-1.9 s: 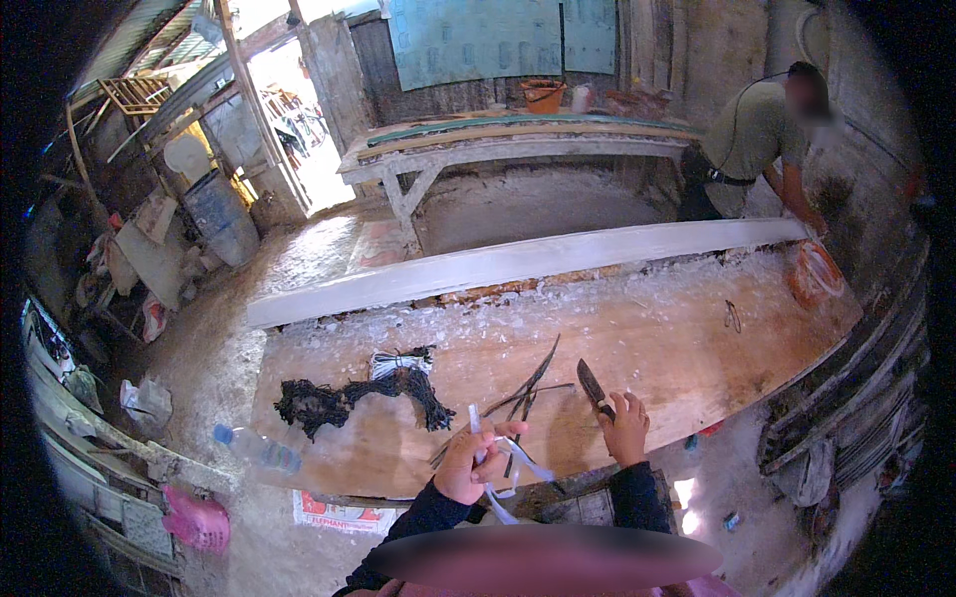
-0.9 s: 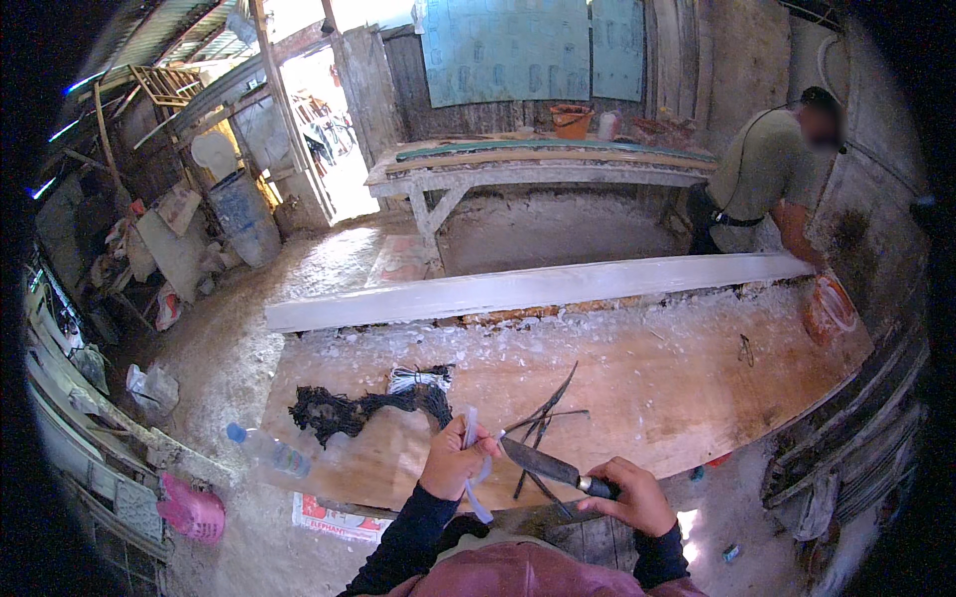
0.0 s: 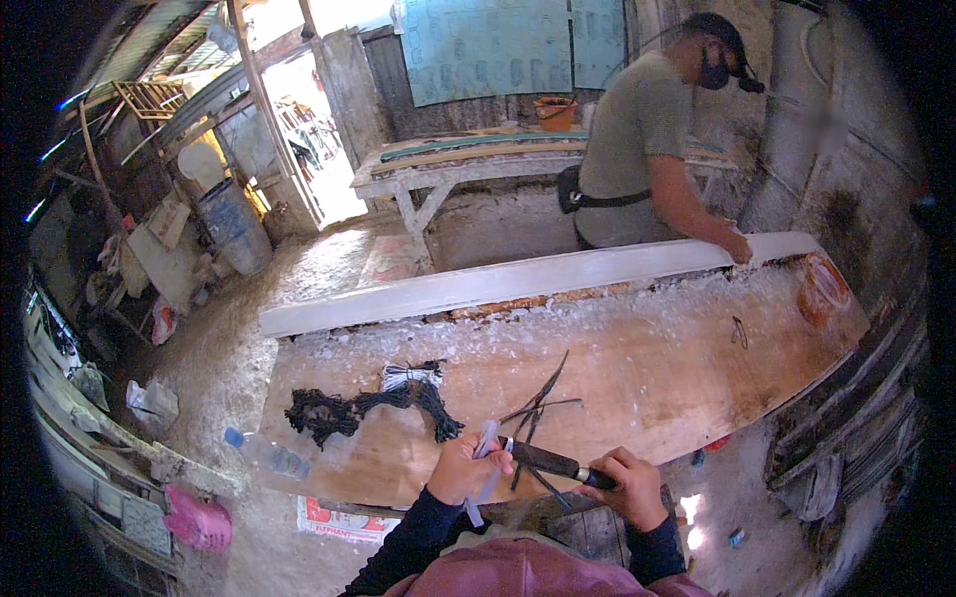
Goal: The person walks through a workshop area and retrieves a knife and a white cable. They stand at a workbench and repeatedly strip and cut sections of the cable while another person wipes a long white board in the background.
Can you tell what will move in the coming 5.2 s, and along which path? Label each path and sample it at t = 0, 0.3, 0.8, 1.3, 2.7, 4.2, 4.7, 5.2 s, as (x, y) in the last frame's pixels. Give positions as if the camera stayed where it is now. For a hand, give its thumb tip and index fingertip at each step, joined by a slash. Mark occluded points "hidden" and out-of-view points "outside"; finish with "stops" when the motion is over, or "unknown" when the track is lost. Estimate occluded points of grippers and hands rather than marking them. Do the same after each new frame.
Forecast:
black-handled knife: (559, 466) (555, 467) (649, 418) (659, 448) (715, 388) stops
flat white cable strip: (484, 455) (494, 452) (516, 455) (468, 374) (443, 440) (510, 421) (492, 427) (458, 440)
flat white cable strip: hidden hidden hidden hidden (559, 399) (521, 396) stops
left hand: (507, 452)/(501, 455) (517, 454)/(510, 457) (526, 470)/(527, 468) (482, 365)/(478, 360) (434, 376)/(444, 359) (397, 467)/(405, 461) (410, 466)/(425, 462) (459, 450)/(458, 453)
right hand: (582, 489)/(598, 470) (569, 493)/(589, 474) (645, 456)/(669, 450) (651, 473)/(664, 471) (572, 428)/(574, 430) (541, 454)/(548, 458) (489, 438)/(493, 437) (464, 464)/(471, 467)

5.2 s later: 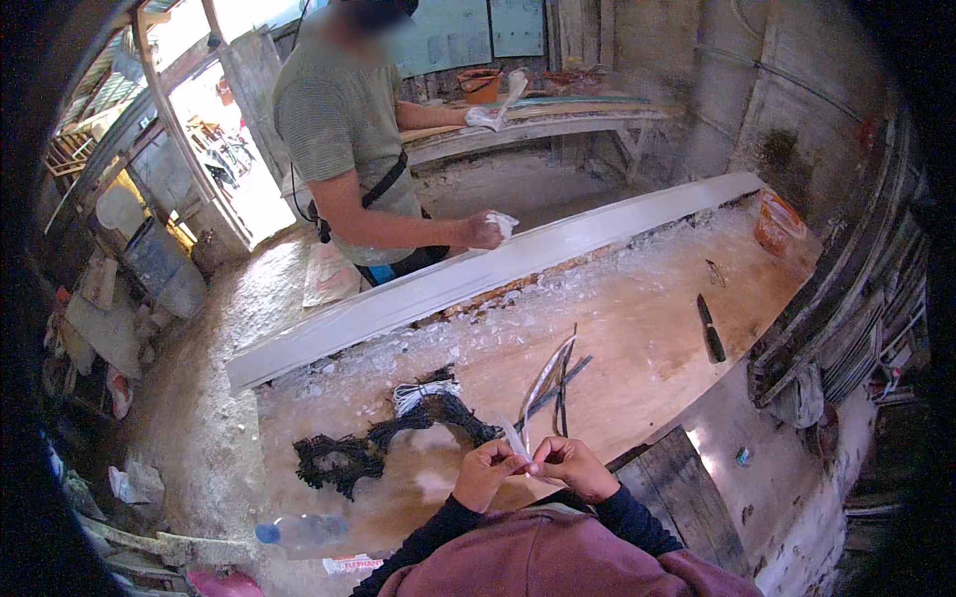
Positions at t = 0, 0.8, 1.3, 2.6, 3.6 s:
flat white cable strip: (518, 448) (601, 420) (592, 407) (597, 411) (586, 436)
left hand: (522, 458)/(519, 460) (597, 447)/(597, 439) (577, 416)/(575, 419) (607, 426)/(604, 423) (584, 449)/(586, 438)
right hand: (533, 470)/(540, 469) (608, 421)/(601, 427) (594, 424)/(593, 426) (611, 420)/(612, 417) (593, 437)/(591, 407)

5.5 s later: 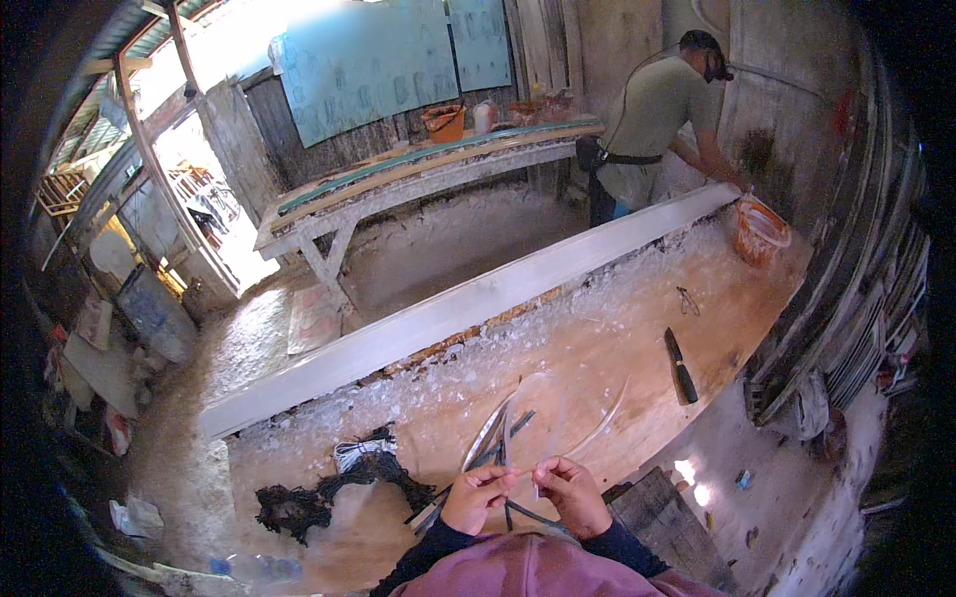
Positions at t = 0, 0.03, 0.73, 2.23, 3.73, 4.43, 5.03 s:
flat white cable strip: (529, 473) (528, 473) (528, 477) (510, 468) (491, 462) (496, 466) (514, 470)
left hand: (511, 478)/(515, 475) (511, 479)/(515, 476) (518, 491)/(522, 489) (508, 491)/(520, 490) (503, 483)/(504, 479) (496, 484)/(490, 486) (503, 483)/(490, 481)
right hand: (541, 473)/(541, 471) (538, 474)/(538, 473) (532, 473)/(532, 469) (520, 486)/(523, 479) (518, 480)/(518, 482) (512, 489)/(508, 497) (519, 490)/(521, 482)

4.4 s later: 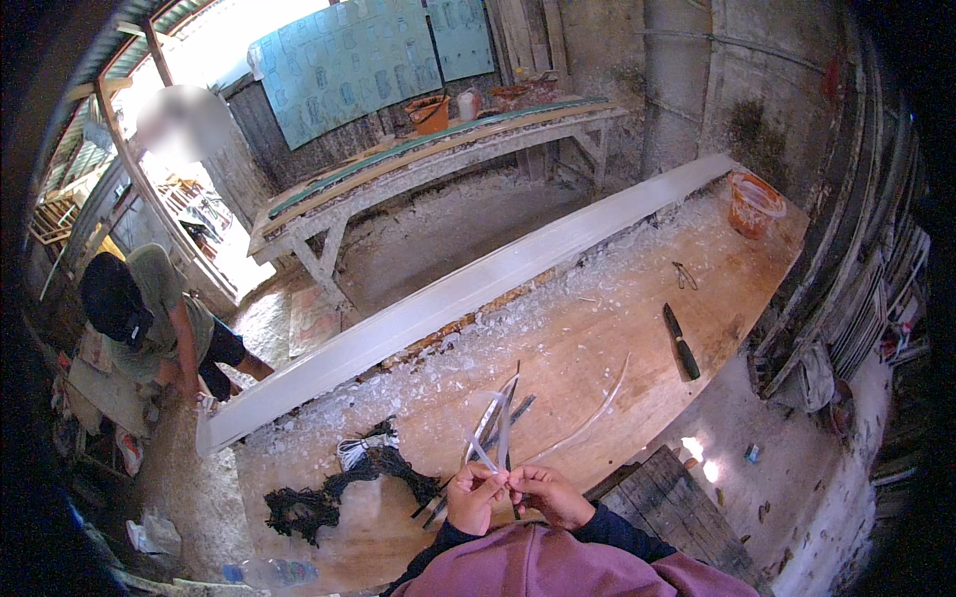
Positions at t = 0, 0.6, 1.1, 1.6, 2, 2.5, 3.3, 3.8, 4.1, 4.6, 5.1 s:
flat white cable strip: (497, 458) (515, 461) (524, 470) (522, 472) (517, 486) (517, 478) (515, 472) (517, 473) (512, 469) (518, 473) (508, 465)
left hand: (499, 477)/(492, 479) (505, 475)/(493, 474) (508, 483)/(492, 468) (508, 480)/(499, 474) (518, 487)/(501, 472) (512, 479)/(500, 473) (519, 464)/(515, 461) (517, 469)/(512, 466) (519, 470)/(508, 468) (518, 470)/(516, 470) (496, 458)/(495, 454)
right hand: (515, 480)/(511, 489) (522, 481)/(523, 473) (528, 492)/(515, 482) (523, 480)/(525, 475) stops

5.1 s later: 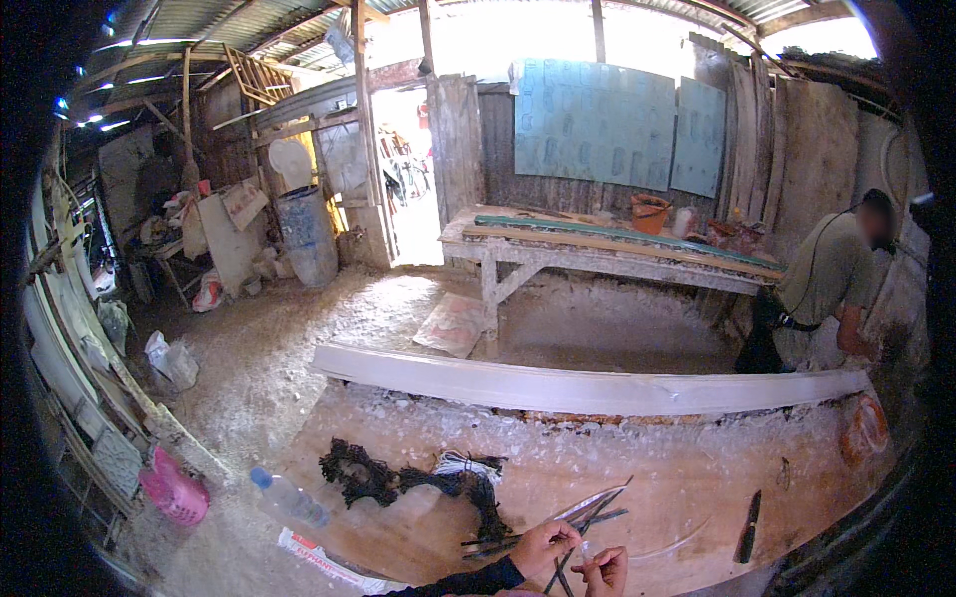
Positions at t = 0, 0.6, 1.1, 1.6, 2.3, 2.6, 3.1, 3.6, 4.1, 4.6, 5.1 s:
flat white cable strip: (584, 551) (585, 562) (587, 568) (586, 570) (598, 573) (608, 560) (594, 558) (609, 563) (603, 549) (563, 559) (608, 583)
left hand: (574, 540)/(574, 536) (585, 568)/(591, 562) (579, 562)/(581, 558) (581, 562)/(586, 552) (586, 580)/(605, 534) (580, 569)/(594, 542) (571, 543)/(575, 537) (589, 577)/(604, 540) (576, 542)/(571, 535) (562, 524)/(552, 520) (590, 592)/(587, 586)
right hand: (590, 564)/(599, 562) (596, 567)/(604, 564) (590, 573)/(598, 569) (582, 577)/(592, 561) (612, 563)/(614, 563) (624, 560)/(625, 565) (617, 577)/(612, 561) (610, 568)/(629, 551) (635, 562)/(642, 556) outside/(576, 591) (634, 564)/(637, 563)

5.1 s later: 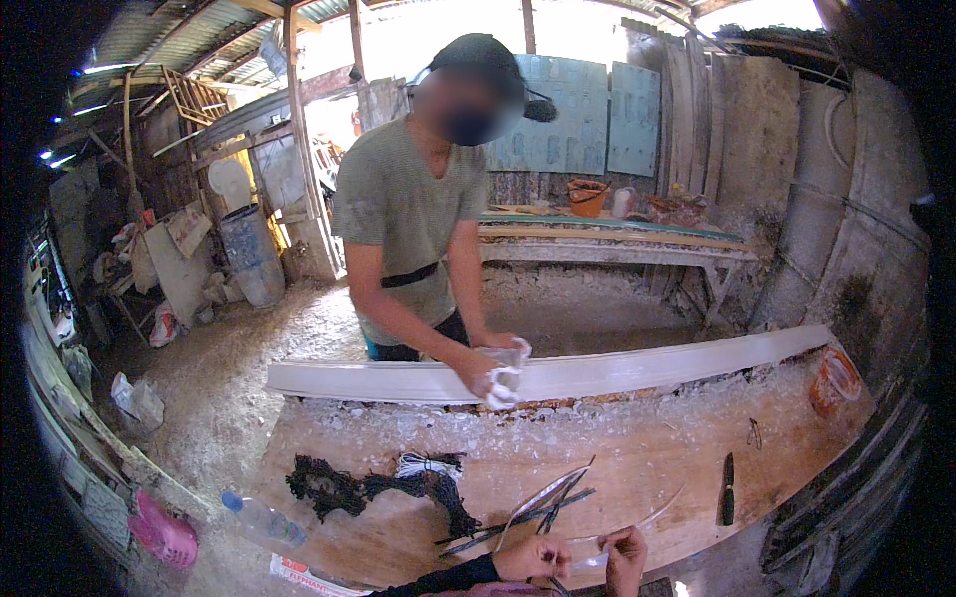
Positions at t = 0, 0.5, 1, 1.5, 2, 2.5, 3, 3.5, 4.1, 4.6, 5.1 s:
flat white cable strip: (586, 563) (573, 532) (533, 545) (584, 564) (573, 539) (531, 550) (588, 560) (557, 538) (557, 544) (593, 551) (527, 543)
left hand: (569, 574)/(565, 569) (540, 523)/(528, 522) (521, 510)/(520, 507) (562, 591)/(563, 588) (535, 529)/(534, 528) (522, 513)/(522, 512) (559, 589)/(562, 588) (526, 520)/(521, 516) (538, 530)/(540, 527) (564, 582)/(564, 575) (525, 507)/(521, 503)
right hand: (608, 542)/(611, 540) (605, 541)/(604, 539) (552, 581)/(545, 572) (609, 540)/(611, 539) (609, 549)/(610, 546) (551, 583)/(544, 574) (609, 531)/(615, 532) (581, 563)/(583, 556) (571, 562)/(572, 551) (615, 528)/(622, 525) (542, 588)/(534, 578)

